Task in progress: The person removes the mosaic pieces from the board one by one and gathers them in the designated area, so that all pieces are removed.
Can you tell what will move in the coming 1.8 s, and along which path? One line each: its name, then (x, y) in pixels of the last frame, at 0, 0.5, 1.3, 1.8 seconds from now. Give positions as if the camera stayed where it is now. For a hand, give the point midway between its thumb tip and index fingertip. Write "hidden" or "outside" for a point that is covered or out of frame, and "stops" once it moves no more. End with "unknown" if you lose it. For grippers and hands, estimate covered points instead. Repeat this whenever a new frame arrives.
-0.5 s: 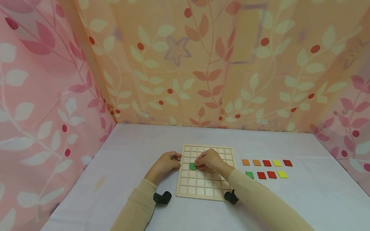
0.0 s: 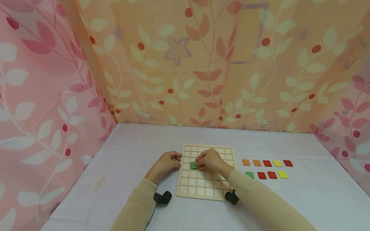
green square mosaic tile: (194, 166) (208, 164) (238, 166) (259, 168)
right hand: (194, 163) (208, 161) (239, 164) (259, 166)

